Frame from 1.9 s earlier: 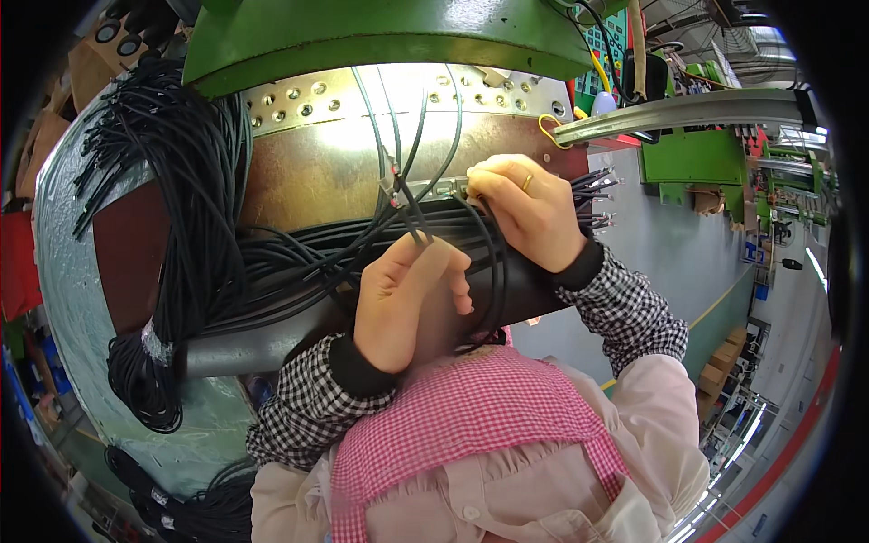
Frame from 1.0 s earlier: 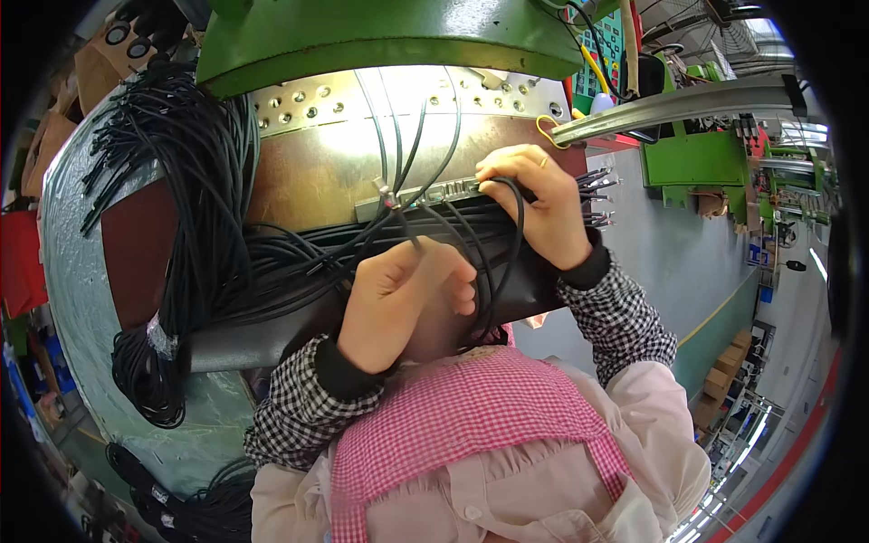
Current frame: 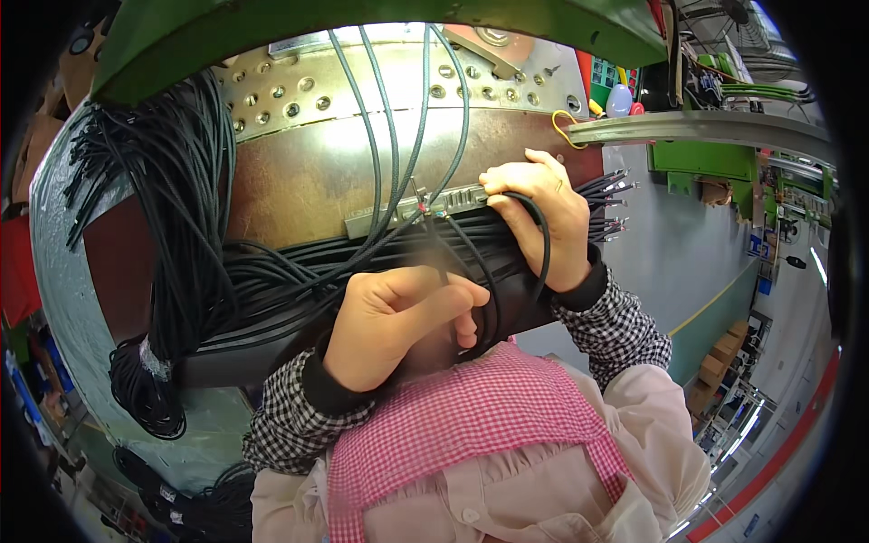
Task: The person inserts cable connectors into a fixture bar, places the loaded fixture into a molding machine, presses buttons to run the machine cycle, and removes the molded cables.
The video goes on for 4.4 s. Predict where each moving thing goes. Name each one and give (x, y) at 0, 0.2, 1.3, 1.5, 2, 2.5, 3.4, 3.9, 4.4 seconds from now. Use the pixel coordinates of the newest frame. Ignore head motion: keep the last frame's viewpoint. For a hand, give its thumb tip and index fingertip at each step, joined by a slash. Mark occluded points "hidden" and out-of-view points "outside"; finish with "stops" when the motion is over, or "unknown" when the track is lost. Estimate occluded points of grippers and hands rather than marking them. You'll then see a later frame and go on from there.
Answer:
slotted metal fixture bar: (434, 205) (434, 205) (434, 205) (434, 205) (434, 205) (434, 205) (434, 205) (442, 195) (392, 7)
slotted metal fixture bar: hidden hidden outside outside outside (415, 112) (402, 90) stops
bunch of four black cables: (405, 143) (405, 143) (405, 143) (405, 143) (398, 112) (334, 230) hidden hidden hidden
bunch of four black cables: (481, 265) (481, 267) (500, 265) (496, 271) (496, 271) (496, 271) (496, 271) (493, 276) (376, 150)
black plastic sprue: hidden hidden hidden hidden hidden (378, 90) (468, 42) hidden hidden
left hand: (460, 294)/(475, 301) (457, 295)/(474, 299) (483, 320)/(496, 296) (413, 268)/(434, 233) (371, 25)/(409, 32) (337, 220)/(359, 254) (421, 289)/(441, 266) (492, 305)/(500, 296) (349, 8)/(401, 34)
right hand: (490, 198)/(494, 187) (490, 199)/(494, 186) (497, 194)/(505, 180) (520, 169)/(510, 151) outside (400, 91)/(398, 114) (523, 79)/(498, 58) (514, 176)/(496, 146) outside

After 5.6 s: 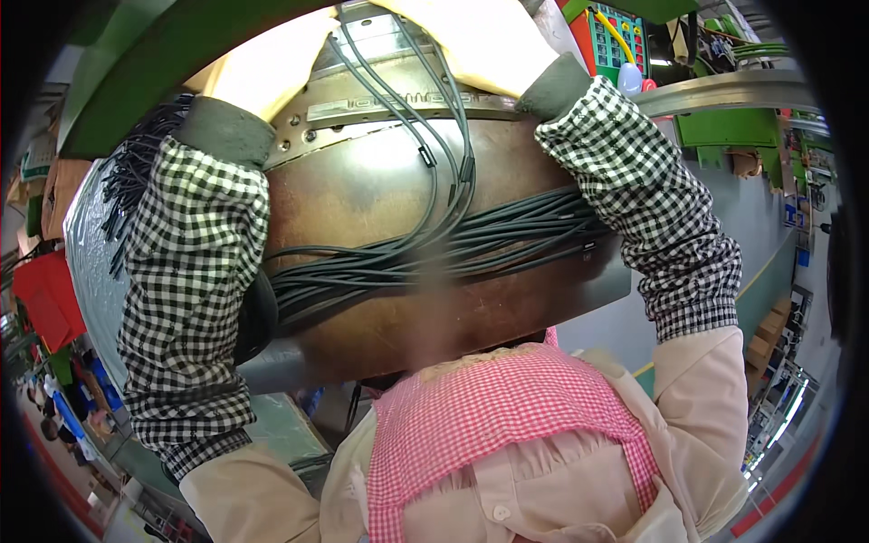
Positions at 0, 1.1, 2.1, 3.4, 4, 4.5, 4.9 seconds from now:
bunch of four black cables: hidden hidden hidden hidden (546, 187) (555, 185) (534, 210)
left hand: (313, 38)/(318, 11) (279, 40)/outside (296, 40)/outside (314, 345)/(324, 327) (502, 219)/(510, 199) (518, 204)/(523, 190) (541, 226)/(565, 231)
right hand: (429, 41)/(407, 15) (420, 33)/outside (432, 30)/outside (579, 271)/(555, 248) (586, 237)/(585, 186) (597, 195)/(597, 162) (530, 167)/(507, 134)

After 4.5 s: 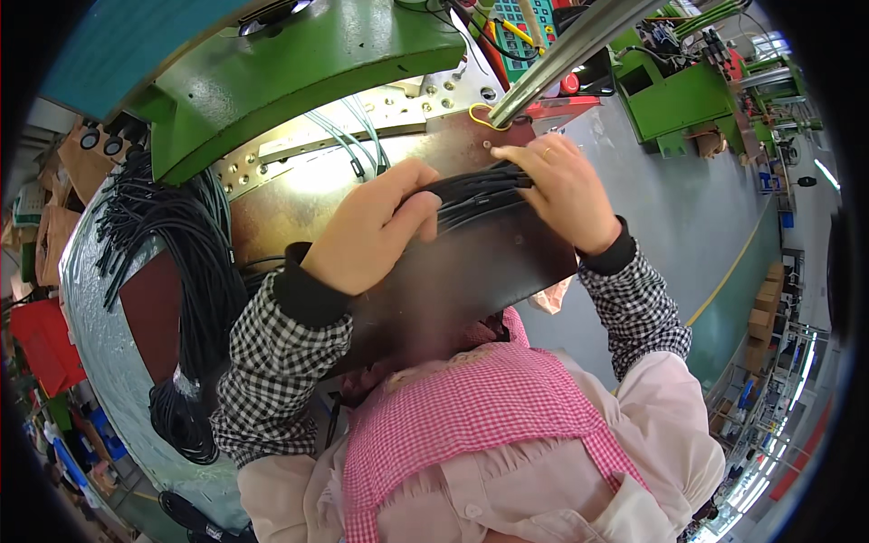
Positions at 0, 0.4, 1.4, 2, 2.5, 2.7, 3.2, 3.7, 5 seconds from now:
bunch of four black cables: (468, 183) (448, 207) (420, 237) (418, 243) (439, 251) (442, 252) (456, 252) (458, 264) (458, 262)
left hand: (428, 203)/(435, 192) (455, 219)/(483, 221) (404, 239)/(429, 230) (407, 235)/(419, 233) (386, 238)/(415, 235) (403, 237)/(415, 245) (417, 235)/(440, 245) (427, 240)/(468, 240) (317, 114)/(342, 101)
right hand: (518, 186)/(510, 156) (444, 173)/(417, 148) (420, 188)/(416, 175) (423, 200)/(399, 188) (434, 192)/(433, 181) (435, 195)/(429, 189) (464, 183)/(462, 166) (463, 195)/(454, 178) (483, 181)/(472, 167)

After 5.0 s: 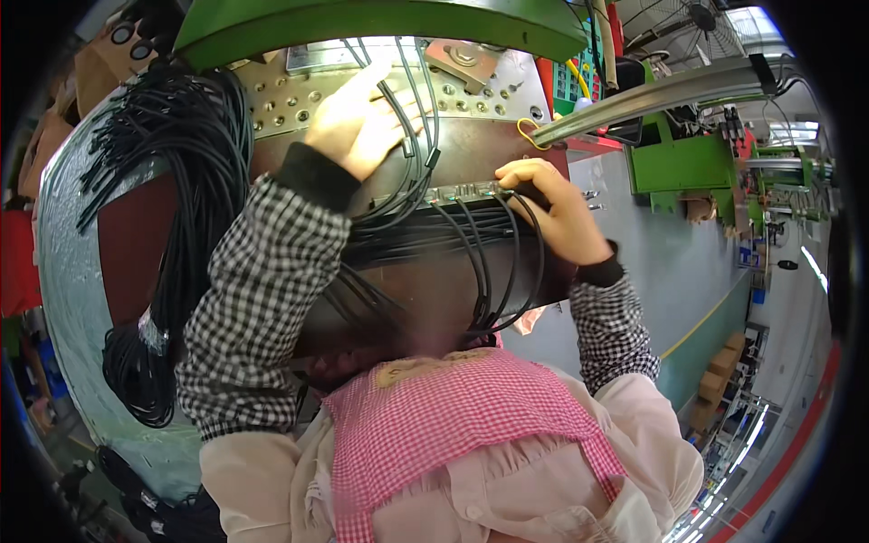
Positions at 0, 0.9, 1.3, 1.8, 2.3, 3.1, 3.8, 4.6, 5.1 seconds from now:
slotted metal fixture bar: hidden (424, 48) (402, 118) (420, 109) stops
slotted metal fixture bar: (455, 194) (455, 194) (455, 194) (455, 194) (409, 111) (370, 21) (363, 5) hidden hidden
bunch of four black cables: (418, 143) (403, 131) (138, 225) hidden hidden hidden hidden hidden hidden
bunch of four black cables: (492, 265) (492, 265) (492, 265) (492, 265) (451, 211) (403, 126) (400, 135) (426, 148) (426, 148)
black plastic sprue: hidden (417, 38) (394, 138) (619, 204) hidden hidden hidden hidden hidden
left hand: (388, 79)/(411, 76) (413, 127)/(439, 146) (22, 225)/(26, 215) (352, 226)/(383, 219) (452, 208)/(493, 229) (371, 45)/(378, 68) (319, 9)/outside (268, 336)/(282, 313) (281, 336)/(280, 313)
right hand: (520, 193)/(514, 177) (432, 46)/(425, 61) (435, 134)/(437, 107) (598, 198)/(584, 166) (467, 125)/(447, 100) (423, 36)/(422, 19) (434, 40)/(416, 13) (525, 288)/(514, 256) (522, 289)/(516, 257)

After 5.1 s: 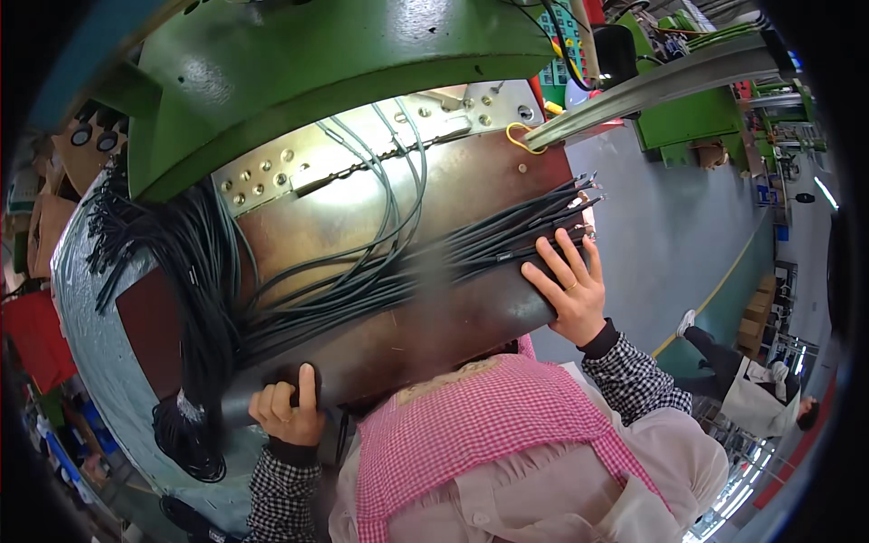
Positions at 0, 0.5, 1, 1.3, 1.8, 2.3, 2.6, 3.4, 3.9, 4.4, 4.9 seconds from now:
slotted metal fixture bar: (383, 153) (383, 153) (383, 153) (383, 153) (454, 231) (437, 237) stops
bunch of four black cables: hidden (489, 223) (510, 221) (478, 258) (447, 275) (428, 280) (426, 279) (420, 277) (418, 280) (456, 289) (460, 287)
left hand: (311, 384)/(304, 365) (456, 250)/(459, 229) (463, 256)/(463, 247) (489, 280)/(502, 269) (464, 283)/(478, 274) (414, 280)/(429, 263) (421, 282)/(428, 274) (418, 278)/(429, 273) (405, 272)/(426, 267) (444, 284)/(449, 283) (453, 292)/(452, 293)
right hand: (537, 292)/(524, 264) (514, 225)/(505, 204) (560, 191)/(549, 162) (472, 208)/(452, 180) (496, 231)/(476, 205) (440, 220)/(436, 210) (443, 227)/(435, 214) (447, 236)/(442, 228) (458, 230)/(436, 218) (461, 229)/(455, 218) (466, 223)/(454, 219)

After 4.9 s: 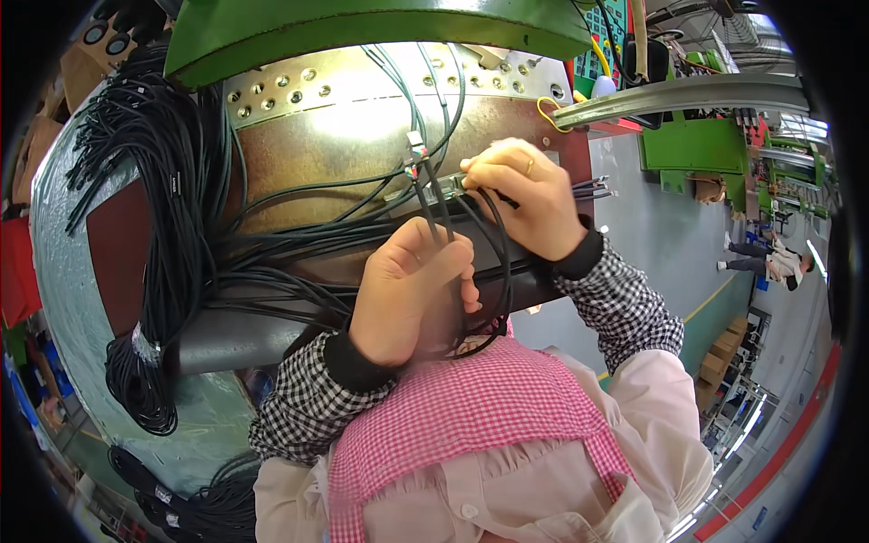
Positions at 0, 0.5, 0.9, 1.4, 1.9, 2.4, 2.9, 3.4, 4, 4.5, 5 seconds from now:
slotted metal fixture bar: hidden hidden hidden hidden outside outside outside (397, 64) (302, 147) (336, 108) (368, 92)
bunch of four black cables: (432, 117) (432, 117) (432, 117) (432, 117) (432, 117) (432, 117) (442, 101) (259, 183) (147, 128) (152, 164) (99, 234)
bunch of four black cables: (468, 244) (488, 237) (497, 249) (507, 237) (525, 240) (502, 258) stops
black plastic sprue: hidden hidden hidden hidden hidden hidden hidden (380, 71) (295, 146) (328, 112) (347, 108)
left hand: (462, 246)/(460, 248) (502, 265)/(496, 265) (476, 248)/(487, 259) (542, 286)/(526, 297) (500, 259)/(502, 258) (419, 192)/(423, 173) outside/(439, 8) (260, 157)/(269, 202) (142, 90)/(161, 163) (137, 134)/(155, 205) (21, 226)/(33, 231)
right hand: (480, 183)/(472, 175) (502, 176)/(501, 158) (506, 175)/(509, 164) (529, 197)/(520, 173) (522, 171)/(525, 158) (518, 170)/(508, 156) outside (423, 70)/(429, 103) (331, 148)/(323, 122) (326, 101)/(318, 120) (395, 101)/(380, 67)

